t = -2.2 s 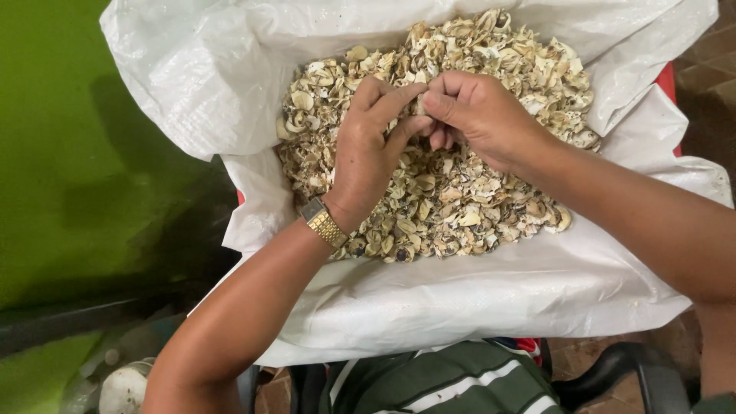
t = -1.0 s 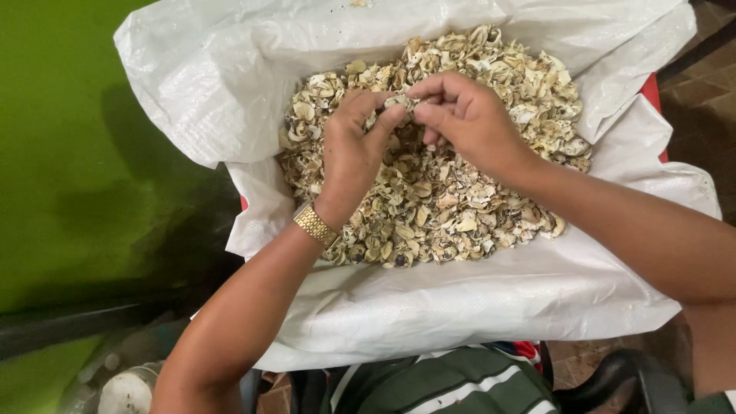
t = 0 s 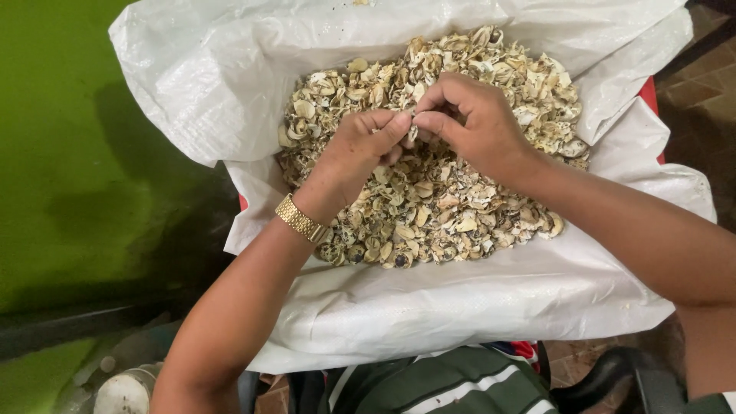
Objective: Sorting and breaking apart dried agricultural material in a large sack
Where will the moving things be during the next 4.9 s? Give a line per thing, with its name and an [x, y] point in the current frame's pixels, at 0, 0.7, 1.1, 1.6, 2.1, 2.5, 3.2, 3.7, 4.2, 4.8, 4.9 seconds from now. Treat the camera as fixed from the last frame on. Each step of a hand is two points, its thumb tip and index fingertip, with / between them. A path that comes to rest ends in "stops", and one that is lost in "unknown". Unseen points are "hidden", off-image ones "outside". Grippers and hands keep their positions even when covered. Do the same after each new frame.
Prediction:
small dried husk clump: [412, 124] [411, 121] [402, 119] [355, 101] hidden hidden hidden hidden hidden hidden hidden
pale dried husk piece: hidden hidden hidden hidden [417, 104] [407, 109] [407, 117] hidden hidden hidden hidden
handful of dried husks: hidden hidden hidden hidden hidden hidden hidden hidden hidden [404, 162] [423, 127]
left hand: [408, 119]/[407, 149] [408, 121]/[414, 136] [396, 103]/[398, 120] [383, 97]/[385, 107] [416, 127]/[406, 89] [427, 132]/[413, 107] [402, 109]/[405, 111] [370, 83]/[371, 111] [373, 90]/[373, 110] [368, 92]/[376, 123] [375, 89]/[388, 125]
right hand: [420, 115]/[424, 120] [421, 117]/[424, 124] [419, 121]/[427, 108] [381, 258]/[375, 243] [422, 99]/[421, 115] [421, 106]/[420, 133] [414, 115]/[419, 135] [411, 132]/[401, 141] [380, 210]/[368, 180] [404, 153]/[398, 155] [422, 139]/[425, 137]

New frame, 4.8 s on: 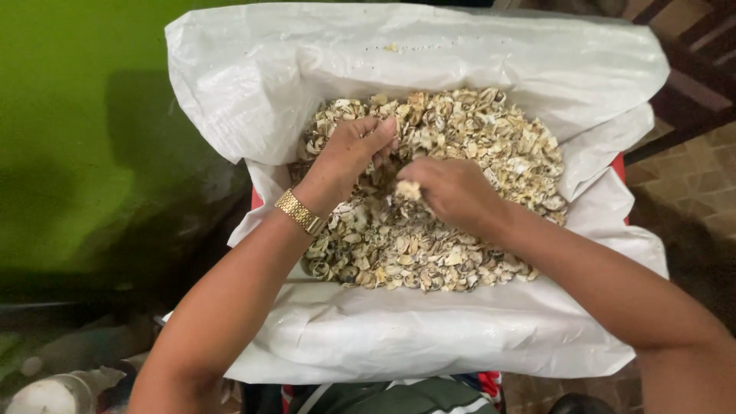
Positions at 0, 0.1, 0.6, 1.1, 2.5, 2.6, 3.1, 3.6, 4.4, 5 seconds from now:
handful of dried husks: [408, 191] [431, 162] [444, 136] [435, 158] hidden hidden hidden hidden hidden hidden
handful of dried husks: hidden hidden hidden hidden hidden hidden [426, 175] [445, 157] [441, 160] [445, 154]
left hand: [391, 123]/[392, 152] [398, 121]/[403, 155] [407, 146]/[407, 151] [405, 136]/[403, 158] [397, 116]/[388, 156] [395, 116]/[387, 150] [394, 118]/[394, 153] [403, 128]/[398, 160] [406, 135]/[398, 163] [406, 146]/[400, 167]
right hand: [409, 183]/[404, 184] [429, 173]/[432, 171] [445, 155]/[431, 131] [449, 154]/[428, 140] [412, 214]/[402, 166] [402, 247]/[396, 211] [407, 181]/[416, 174] [437, 172]/[416, 148] [441, 170]/[417, 153] [442, 168]/[432, 150]

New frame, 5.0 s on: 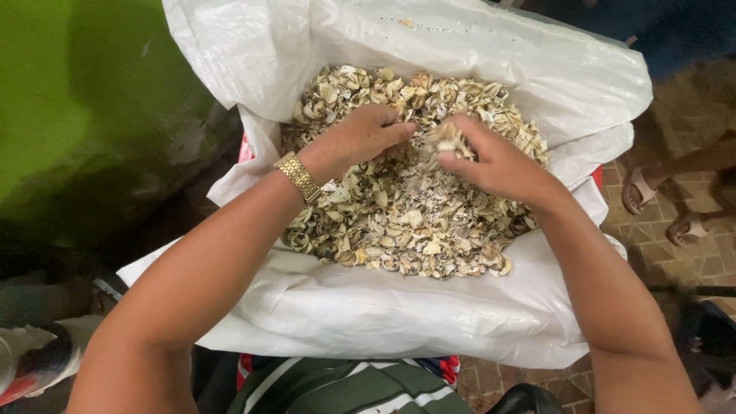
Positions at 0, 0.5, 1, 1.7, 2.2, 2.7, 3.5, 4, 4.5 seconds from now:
handful of dried husks: [449, 141] [471, 151] [458, 141] [465, 146] hidden hidden hidden hidden hidden
handful of dried husks: hidden hidden hidden hidden hidden [414, 164] [449, 151] hidden hidden
left hand: [409, 128]/[398, 149] [403, 130]/[397, 153] [404, 129]/[391, 159] [401, 132]/[410, 138] [408, 146]/[400, 140] [398, 133]/[391, 140] [394, 127]/[392, 144] [406, 203]/[420, 162] [379, 167]/[385, 146]
right hand: [444, 154]/[435, 136] [462, 153]/[440, 141] [454, 153]/[447, 133] [457, 148]/[440, 136] [415, 220]/[390, 180] [441, 173]/[417, 155] [446, 152]/[433, 146] [448, 215]/[442, 171] [412, 176]/[416, 131]

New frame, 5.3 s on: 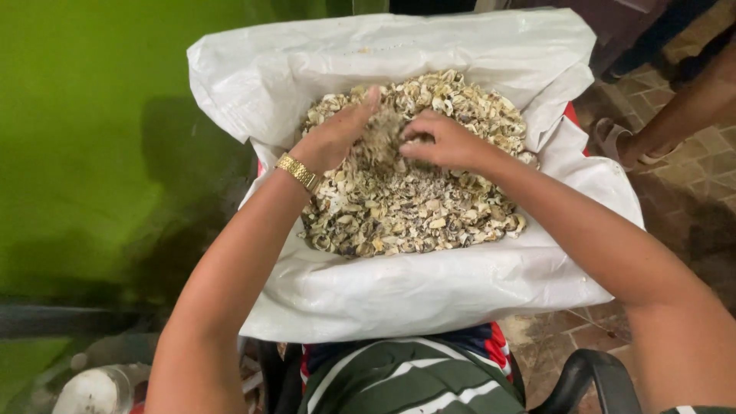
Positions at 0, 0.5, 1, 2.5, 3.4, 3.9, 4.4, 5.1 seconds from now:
handful of dried husks: [383, 136] [378, 121] [380, 122] hidden hidden hidden hidden hidden
clump of dried husks: hidden hidden hidden hidden [403, 134] [393, 132] [391, 117] [395, 117]
left hand: [384, 85]/[370, 106] [375, 122]/[360, 122] [375, 114]/[376, 116] [368, 142]/[359, 154] [407, 152]/[398, 153] [382, 135]/[383, 150] [382, 131]/[384, 141] [387, 114]/[382, 144]
right hand: [401, 151]/[406, 145] [386, 127]/[377, 116] [386, 137]/[393, 145] [402, 157]/[385, 145] [405, 119]/[399, 123] [411, 133]/[411, 143] [393, 112]/[387, 143] [400, 127]/[401, 133]

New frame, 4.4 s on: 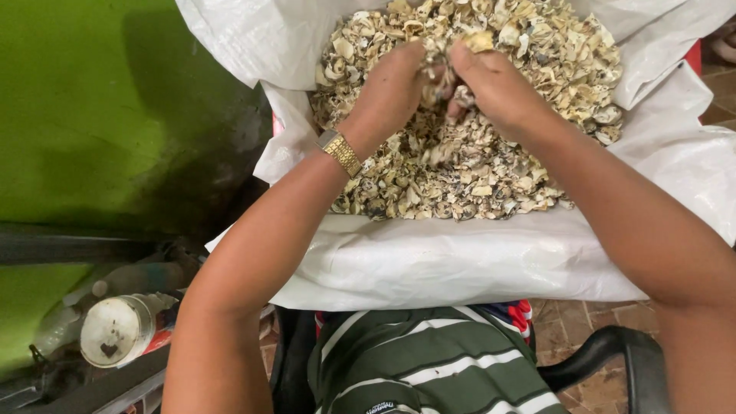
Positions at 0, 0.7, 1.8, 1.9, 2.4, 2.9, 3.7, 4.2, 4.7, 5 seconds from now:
pale dried husk piece: hidden hidden hidden hidden [453, 54] [432, 74] [451, 81] [450, 63] [389, 17] hidden
left hand: [427, 68]/[428, 81] [439, 51]/[427, 90] [437, 42]/[438, 51] [434, 47]/[419, 74] [447, 76]/[440, 69] [431, 72]/[426, 83] [444, 61]/[431, 81] [440, 55]/[449, 35] [401, 13]/[399, 39] [420, 37]/[416, 66]
right hand: [450, 51]/[436, 92] [454, 69]/[455, 78] [416, 193]/[393, 189] [415, 197]/[393, 189] [453, 51]/[452, 55] [437, 74]/[442, 94] [447, 58]/[425, 82] [436, 63]/[430, 69] [413, 113]/[410, 118] [355, 203]/[338, 197]

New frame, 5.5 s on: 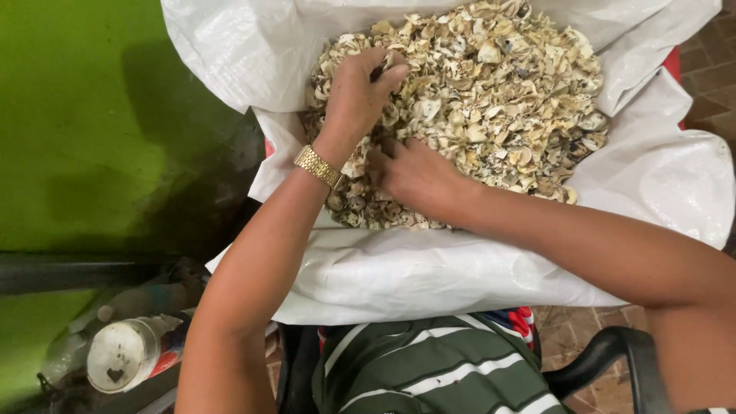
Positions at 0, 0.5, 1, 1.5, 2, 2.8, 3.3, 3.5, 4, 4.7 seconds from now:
clump of dried husks: hidden [404, 103] [437, 54] [441, 67] [424, 85] [431, 89] hidden hidden hidden hidden
left hand: [406, 70]/[405, 76] [390, 58]/[392, 83] [442, 109]/[431, 48] [435, 100]/[437, 62] [411, 67]/[403, 97] [431, 71]/[435, 111] [379, 38]/[382, 66] [389, 42]/[385, 82] [406, 75]/[404, 98] [414, 71]/[411, 95]
right hand: [397, 183]/[384, 180] [413, 106]/[410, 109] [431, 64]/[443, 92] [429, 79]/[435, 89] [422, 90]/[430, 110] [424, 90]/[423, 100] [394, 120]/[397, 128] [389, 155]/[387, 150] [454, 88]/[443, 98] [428, 69]/[410, 53]

